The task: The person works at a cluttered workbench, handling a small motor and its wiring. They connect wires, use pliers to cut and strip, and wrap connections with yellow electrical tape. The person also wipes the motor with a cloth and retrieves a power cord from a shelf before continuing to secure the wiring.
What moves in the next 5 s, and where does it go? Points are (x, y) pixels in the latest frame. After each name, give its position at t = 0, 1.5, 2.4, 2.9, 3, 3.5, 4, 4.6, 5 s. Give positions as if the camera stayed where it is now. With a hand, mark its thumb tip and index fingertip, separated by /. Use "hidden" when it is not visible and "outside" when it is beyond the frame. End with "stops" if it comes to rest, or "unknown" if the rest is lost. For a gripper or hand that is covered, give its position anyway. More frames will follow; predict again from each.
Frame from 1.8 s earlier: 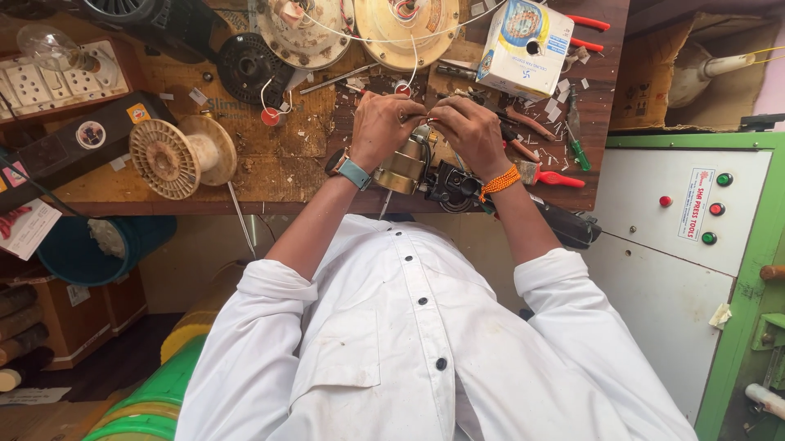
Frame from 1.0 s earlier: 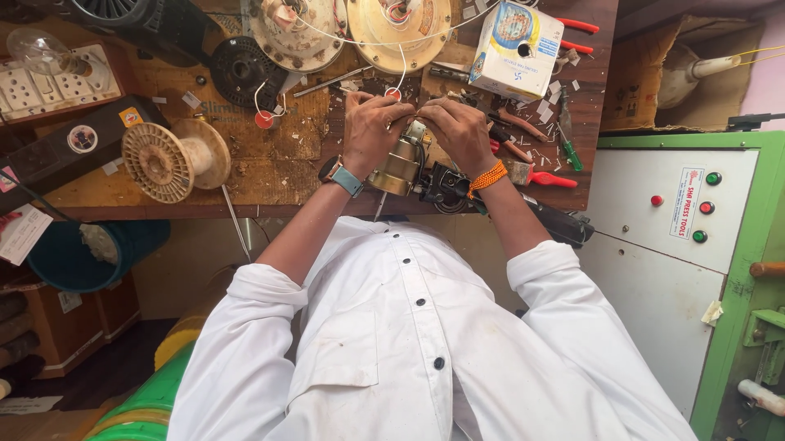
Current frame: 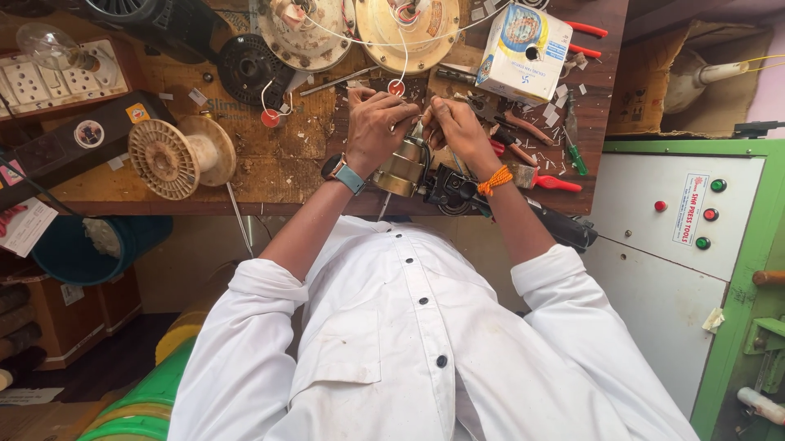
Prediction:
bundle of motor wires with red switch: (402, 104) (393, 112) (378, 122) (383, 126) (385, 127) (386, 125) stops
small cream insulating sleeve: hidden hidden hidden (448, 101) (456, 107) (484, 131) (485, 127) (465, 110) (470, 108)
left hand: (417, 117)/(416, 112) (394, 115)/(393, 105) (367, 112)/(374, 112) (377, 127)/(383, 123) (380, 130)/(385, 126) (389, 131)/(393, 128) (392, 133)/(395, 129) (393, 133)/(395, 128) (391, 125)/(395, 120)
right hand: (425, 103)/(427, 117) (414, 116)/(414, 99) (455, 93)/(458, 82) (447, 99)/(448, 93) (457, 108)/(457, 101) (487, 130)/(482, 123) (490, 130)/(483, 124) (469, 108)/(458, 106) (474, 87)/(475, 82)

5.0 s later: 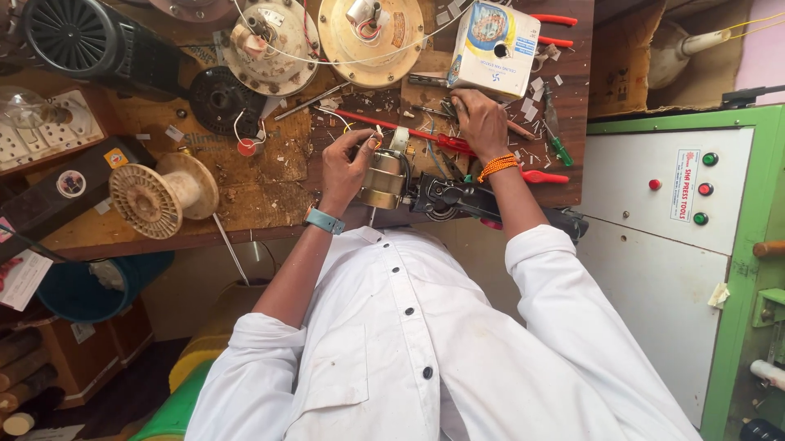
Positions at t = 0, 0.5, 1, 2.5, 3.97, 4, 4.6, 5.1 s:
bundle of motor wires with red switch: (370, 136) (368, 136) (369, 137) (379, 144) (342, 133) stops
small cream insulating sleeve: (450, 114) (457, 111) (464, 108) (416, 136) hidden hidden hidden hidden
left hand: (373, 140)/(377, 134) (370, 141)/(375, 138) (371, 143)/(376, 137) (395, 154)/(393, 149) (303, 158)/(286, 135) (292, 160)/(272, 138) outside outside
right hand: (452, 92)/(453, 87) (445, 96)/(448, 87) (473, 101)/(467, 97) (427, 130)/(423, 123) (471, 75)/(459, 92) (474, 70)/(464, 88) (458, 67)/(449, 76) (438, 137)/(444, 141)

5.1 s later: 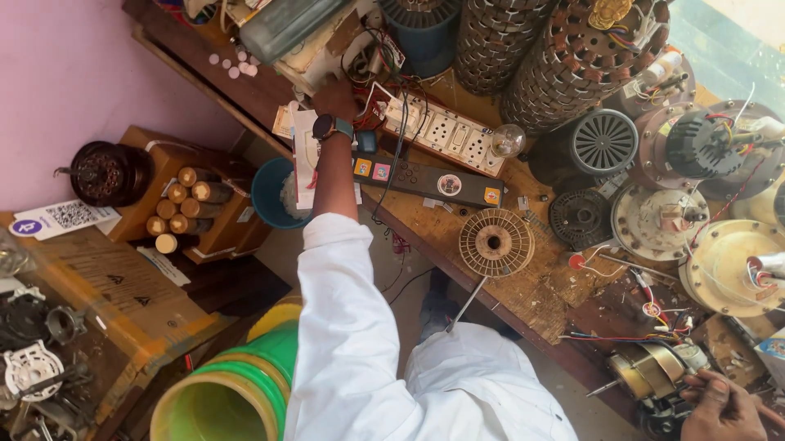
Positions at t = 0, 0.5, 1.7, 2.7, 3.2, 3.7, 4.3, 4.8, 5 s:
yellow electrical tape roll: hidden (344, 86) (657, 373) (680, 426) (675, 435) (670, 434) (670, 426) (658, 421) (648, 414)
left hand: (352, 94)/(345, 72) (332, 95)/(324, 56) (652, 388)/(691, 380) (660, 413)/(673, 403) (663, 419)/(676, 417) (663, 420)/(675, 420) (655, 409)/(666, 407) (642, 396)/(660, 393) (658, 386)/(668, 383)
right hand: (717, 380)/(706, 380) (678, 341)/(667, 341) (653, 380)/(666, 359) (704, 428)/(689, 396) (685, 424)/(686, 405) (680, 420)/(677, 402) (681, 416)/(684, 400) (671, 412)/(664, 395) (666, 411)/(658, 392)

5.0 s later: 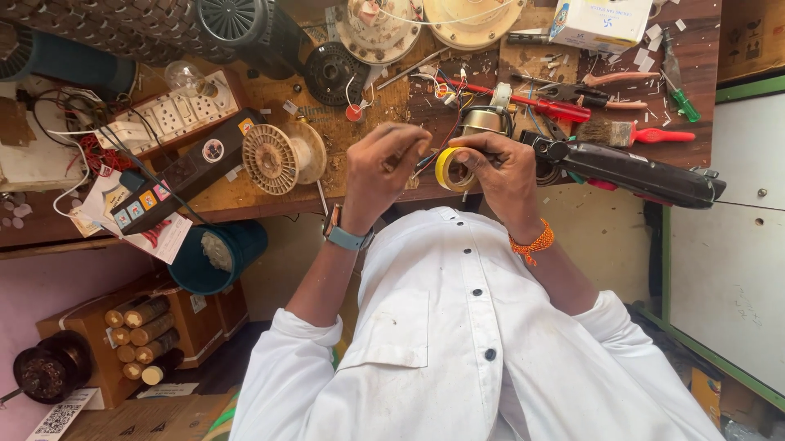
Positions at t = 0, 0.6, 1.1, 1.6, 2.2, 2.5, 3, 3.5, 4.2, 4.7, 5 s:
yellow electrical tape roll: (456, 169) (455, 166) (449, 185) (452, 164) (445, 182) (447, 175) (431, 162) (611, 111) (609, 65) (487, 77) (492, 79)
bundle of motor wires with red switch: (444, 92) (444, 92) (444, 92) (444, 92) (444, 92) (444, 92) (444, 92) (441, 94) (465, 97) (465, 89) (464, 84)
left hand: (427, 143)/(427, 133) (434, 168)/(433, 156) (404, 126)/(403, 118) (432, 164)/(430, 153) (400, 131)/(405, 127) (434, 164)/(427, 157) (414, 145)/(407, 144) (430, 86)/(424, 74) (472, 81)/(475, 68) (487, 84)/(457, 50) (479, 69)/(473, 60)
right hand: (457, 154)/(454, 145) (454, 151)/(454, 139) (450, 163)/(445, 154) (451, 147)/(449, 137) (446, 162)/(437, 142) (450, 151)/(456, 139) (423, 191)/(437, 171) (632, 116)/(598, 115) (607, 72)/(592, 75) (497, 81)/(490, 77) (501, 84)/(495, 82)

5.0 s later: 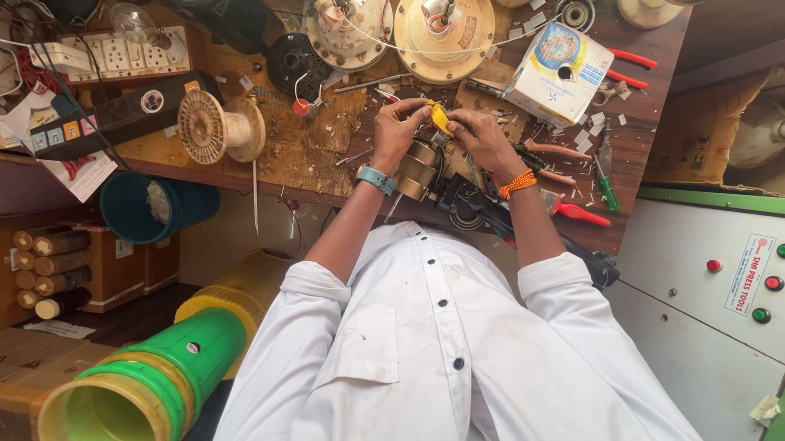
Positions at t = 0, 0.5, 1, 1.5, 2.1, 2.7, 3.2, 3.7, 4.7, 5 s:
yellow electrical tape roll: (442, 119) (437, 98) (434, 120) (433, 118) (438, 100) (449, 109) (434, 94) (434, 105) (414, 99) (391, 109)
bundle of motor wires with red switch: (417, 115) (420, 120) (413, 118) (410, 107) (419, 107) (422, 104) (417, 103) (416, 101) (404, 103) (377, 95)
left hand: (432, 105)/(431, 96) (435, 124)/(432, 114) (422, 115)/(419, 110) (417, 92)/(412, 101) (440, 112)/(431, 104) (432, 97)/(431, 92) (433, 104)/(426, 102) (421, 99)/(424, 82) (402, 88)/(399, 85) (382, 79)/(377, 76)
right hand: (446, 126)/(445, 122) (449, 120)/(436, 103) (438, 124)/(435, 117) (435, 146)/(432, 124) (447, 124)/(442, 113) (447, 134)/(439, 119) (445, 113)/(443, 103) (438, 129)/(426, 111) (406, 114)/(406, 104) (398, 146)/(389, 112)

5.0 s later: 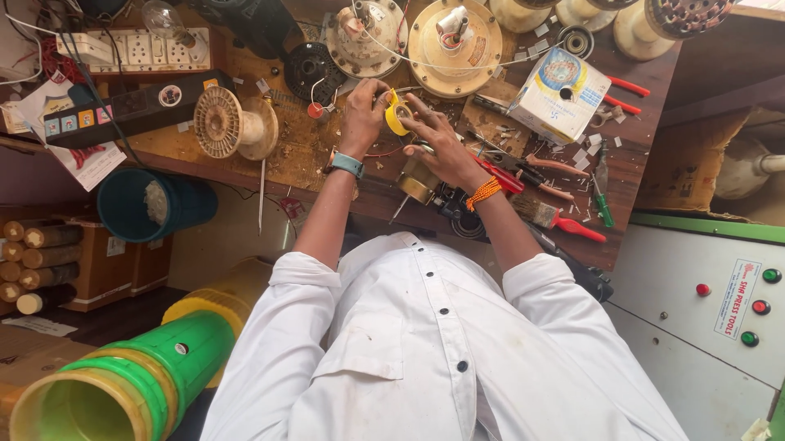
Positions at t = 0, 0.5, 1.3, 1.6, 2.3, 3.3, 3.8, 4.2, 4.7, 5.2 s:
yellow electrical tape roll: (399, 118) (406, 122) (391, 135) (399, 140) (395, 134) (391, 140) (416, 114) (417, 123) (411, 126) (404, 138)
bundle of motor wires with red switch: (386, 104) (390, 130) (392, 114) (395, 116) (389, 120) (403, 127) (403, 121) (403, 133) (397, 123) (390, 124)
left hand: (391, 89)/(387, 87) (399, 115)/(391, 104) (403, 112)/(404, 96) (402, 122)/(400, 110) (407, 129)/(403, 103) (383, 128)/(394, 122) (396, 115)/(404, 103) (404, 121)/(406, 109) (402, 112)/(397, 112) (393, 131)/(386, 122)
right hand: (403, 154)/(397, 121) (413, 133)/(409, 114) (404, 147)/(399, 138) (404, 121)/(401, 109) (398, 123)/(398, 116) (416, 114)/(407, 108) (416, 128)/(420, 113) (409, 136)/(419, 127) (402, 134)/(411, 129) (474, 162)/(475, 155)

